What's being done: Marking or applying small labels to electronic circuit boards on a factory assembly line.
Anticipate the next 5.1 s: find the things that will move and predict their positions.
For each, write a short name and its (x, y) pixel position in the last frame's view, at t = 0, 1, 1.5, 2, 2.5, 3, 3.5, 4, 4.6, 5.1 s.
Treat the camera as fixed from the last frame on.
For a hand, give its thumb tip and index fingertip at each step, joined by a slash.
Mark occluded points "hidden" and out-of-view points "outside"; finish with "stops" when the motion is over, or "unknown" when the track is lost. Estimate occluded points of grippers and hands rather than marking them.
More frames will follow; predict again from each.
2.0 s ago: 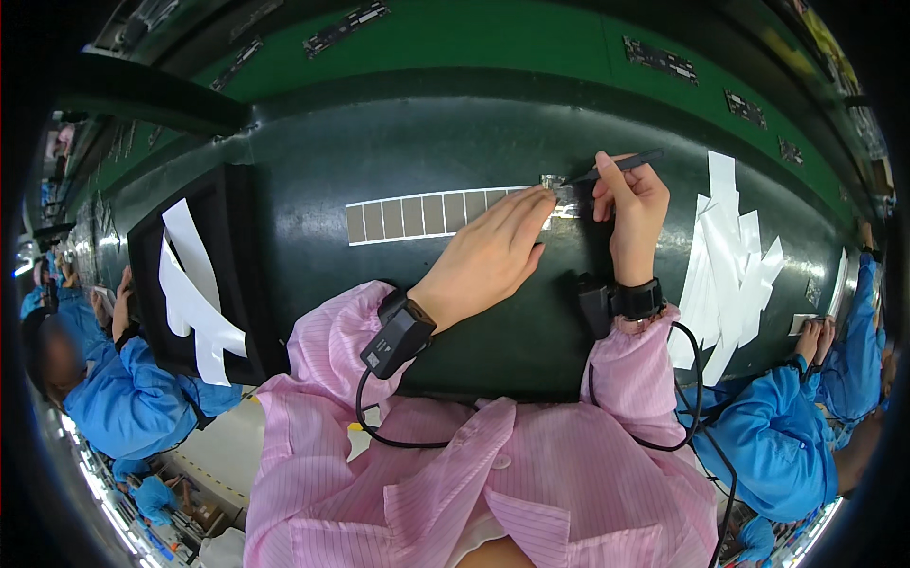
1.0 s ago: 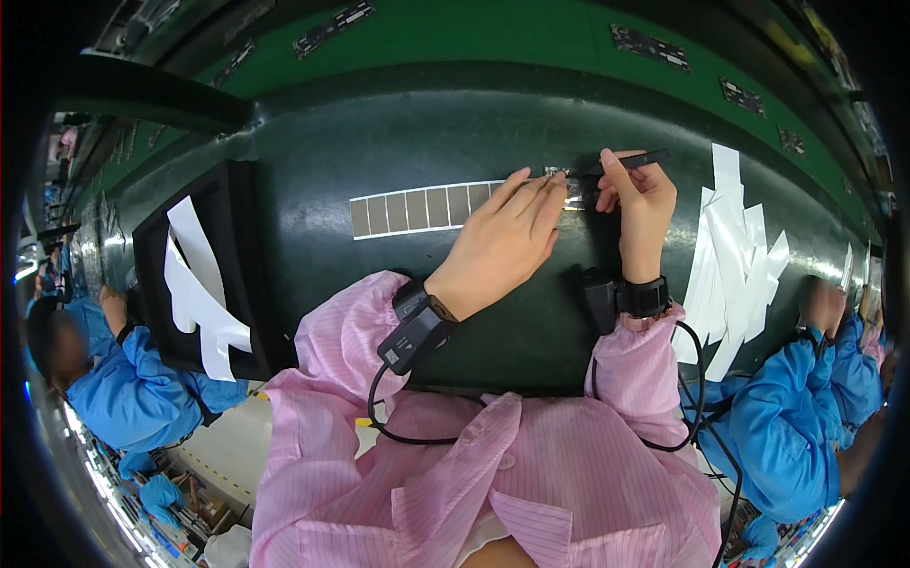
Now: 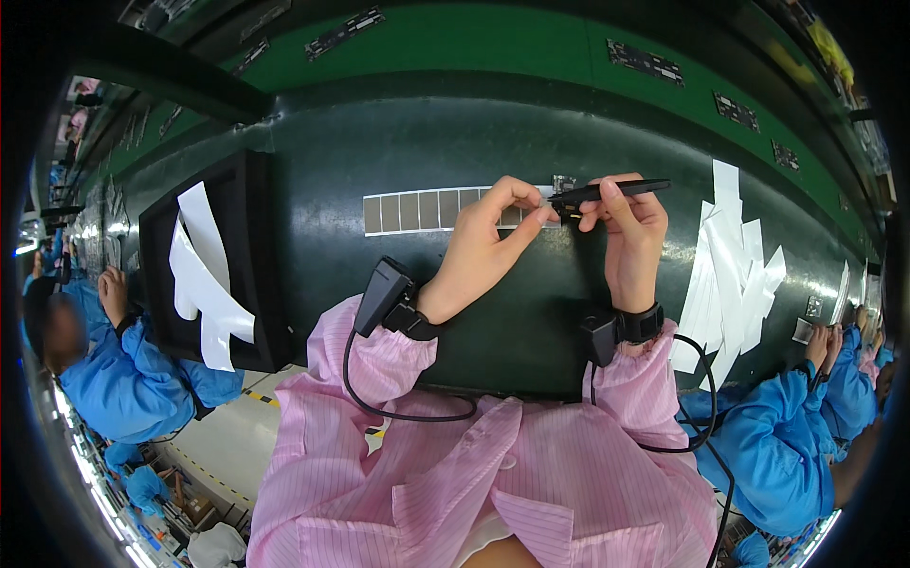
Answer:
black tweezers: (614, 190) (629, 188) (629, 188) (628, 189) (627, 196) (690, 195) (701, 203) (716, 209) (651, 203) (628, 209)
black circuit board: (572, 199) (579, 197) (579, 195) (578, 196) (580, 196) (636, 217) (431, 14) (416, 20) stops
black circuit board: (646, 62) (646, 62) (646, 62) (646, 62) (646, 62) (646, 62) (646, 62) (609, 77) (577, 187) (577, 187)
left hand: (544, 212)/(538, 203) (554, 269)/(560, 243) unknown
right hand: (609, 183)/(597, 182) (615, 179)/(613, 187) (613, 178)/(611, 188) (612, 181)/(611, 190) (617, 185)/(617, 189) (689, 184)/(684, 183) (696, 189)/(691, 187) (714, 198)/(708, 191) (653, 198)/(642, 190) (623, 202)/(616, 197)

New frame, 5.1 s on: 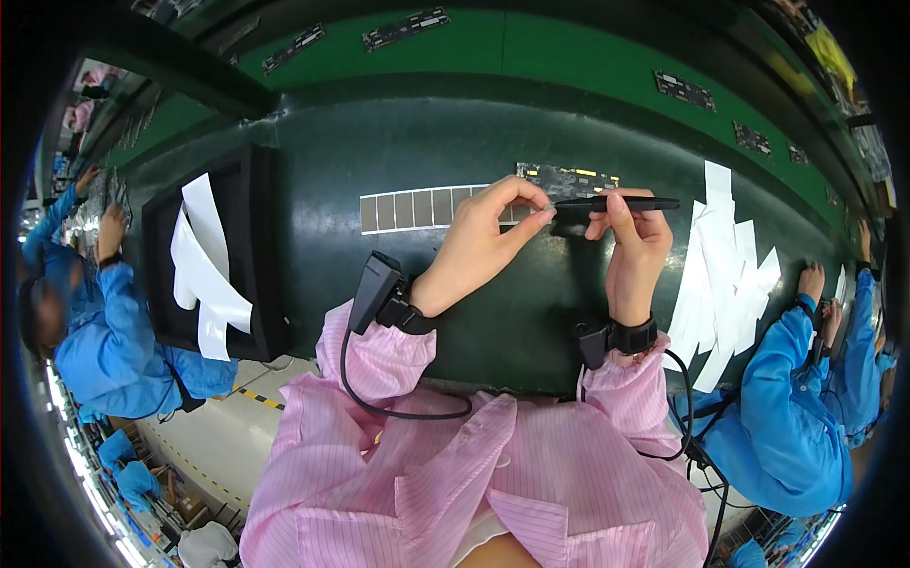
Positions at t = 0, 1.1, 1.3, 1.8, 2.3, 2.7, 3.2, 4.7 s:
black tweezers: (617, 204) (601, 156) (597, 154) (594, 157) (588, 159) (624, 175) (595, 184) (598, 183)
black circuit board: (567, 185) (555, 183) (550, 181) (549, 182) (548, 183) (558, 185) (554, 177) (548, 181)
left hand: (544, 216)/(541, 206) (530, 241)/(528, 227) (522, 232)/(521, 221) (523, 233)/(530, 214) (532, 235)/(530, 198) (534, 215)/(528, 180) (519, 196)/(522, 190) (510, 250)/(523, 218)
right hand: (612, 197)/(606, 193) (588, 146)/(585, 152) (583, 146)/(580, 152) (576, 149)/(576, 155) (569, 154)/(571, 155) (618, 168)/(612, 163) (592, 179)/(583, 172) (581, 174)/(581, 175)

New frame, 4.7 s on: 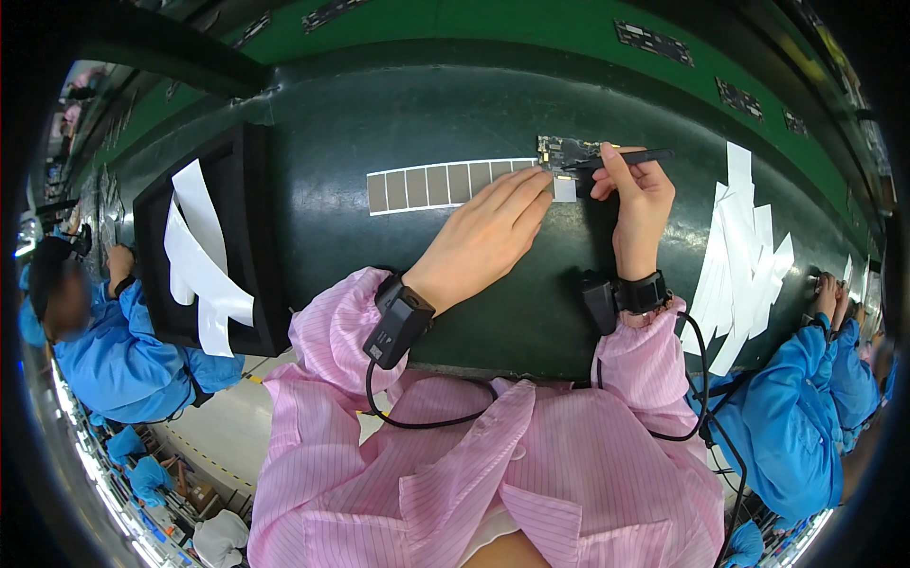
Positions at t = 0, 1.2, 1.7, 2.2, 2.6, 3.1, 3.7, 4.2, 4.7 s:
black tweezers: (623, 159) (692, 171) (713, 189) (789, 542) hidden hidden hidden hidden hidden
black circuit board: (574, 156) (561, 12) outside stops
left hand: (531, 228)/(545, 194) (540, 50)/(522, 2) (506, 372)/outside unknown
right hand: (606, 149)/(604, 150) (686, 157)/(679, 156) (709, 173)/(701, 167) unknown

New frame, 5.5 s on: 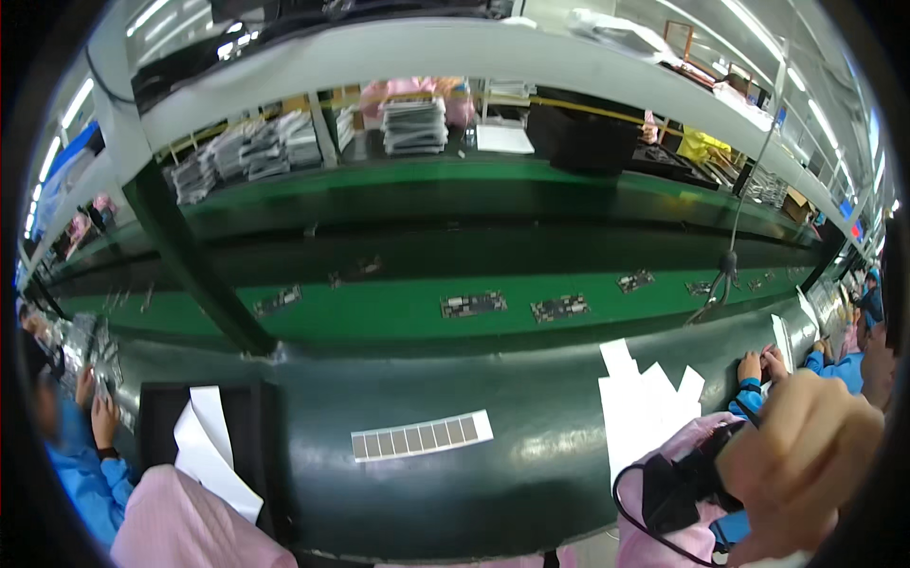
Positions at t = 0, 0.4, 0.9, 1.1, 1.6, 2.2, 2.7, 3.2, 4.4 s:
black tweezers: (751, 415) hidden hidden hidden (545, 416) (546, 409) (550, 406) (551, 397) (552, 397)
left hand: (124, 433)/(160, 373) (205, 413)/(254, 368) (228, 413)/(277, 373) (234, 417)/(282, 379) (249, 415)/(297, 380) (227, 522)/(267, 469) outside (343, 328)/(343, 309) (480, 437)/(479, 405)

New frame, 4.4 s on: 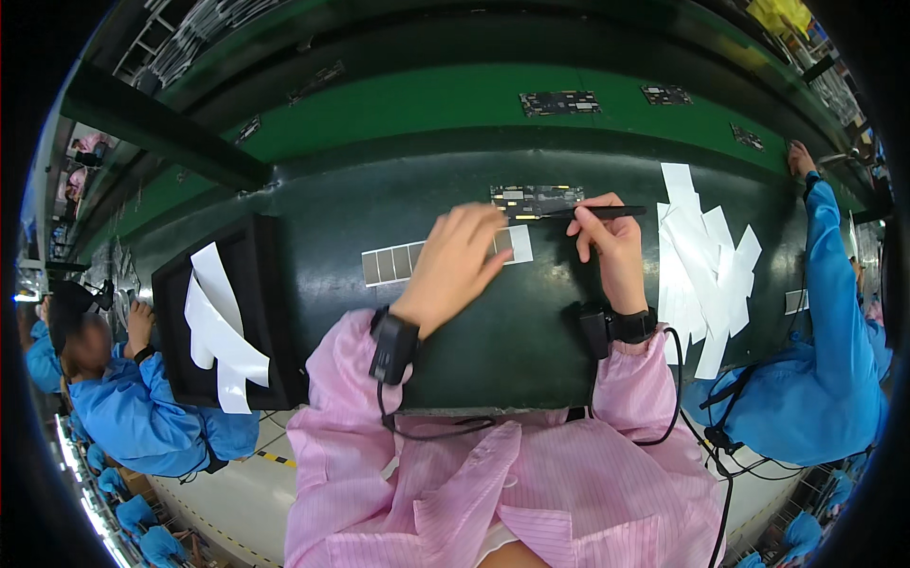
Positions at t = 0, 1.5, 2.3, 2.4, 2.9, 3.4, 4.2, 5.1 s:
black tweezers: (594, 213) (553, 225) (560, 212) (571, 203) (561, 203) (554, 204) (552, 202) (548, 221)
right hand: (581, 210)/(580, 206) (528, 225)/(535, 224) (534, 213)/(539, 213) (545, 201)/(549, 201) (543, 201)/(547, 202) (531, 203)/(534, 203) (532, 202)/(535, 201) (525, 223)/(532, 219)

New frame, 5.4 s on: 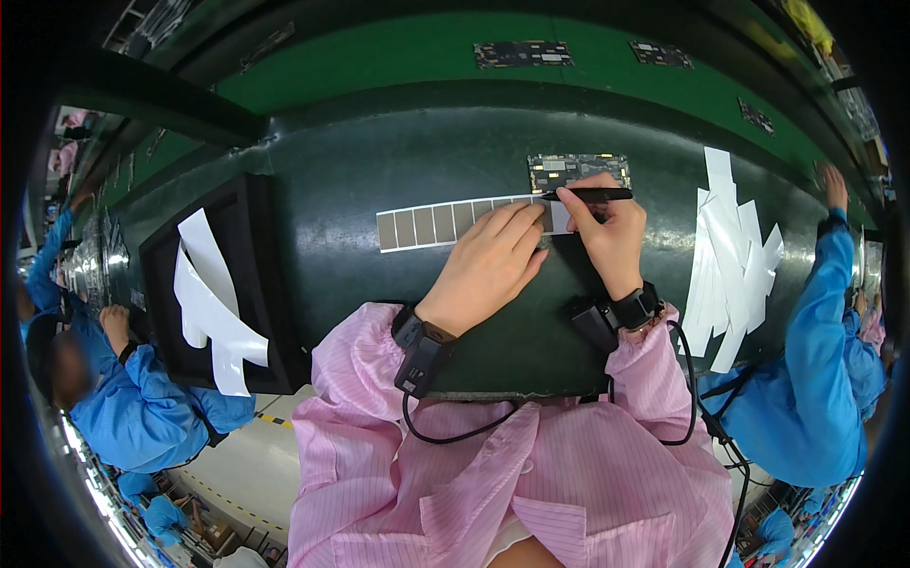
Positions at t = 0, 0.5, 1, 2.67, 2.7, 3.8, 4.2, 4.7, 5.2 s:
black tweezers: (589, 195) (600, 156) (592, 153) (665, 159) (666, 161) (605, 201) (601, 197) (603, 199) (610, 188)
black circuit board: (577, 172) (577, 172) (564, 172) (314, 22) stops
black circuit board: (522, 54) (522, 54) (522, 54) (487, 47) (489, 47) (576, 169) stops
left hand: (540, 254)/(538, 227) (541, 249)/(541, 222) (540, 235)/(543, 196) (472, 61)/(460, 22) (473, 59)/(463, 21) (553, 270)/(559, 233) (552, 271)/(560, 229) stops
right hand: (563, 194)/(569, 192) (579, 153)/(581, 155) (572, 146)/(576, 153) (654, 146)/(650, 149) (654, 146)/(650, 149) (579, 200)/(585, 198) (575, 193)/(580, 192) (579, 195)/(583, 194) (581, 183)/(587, 185)

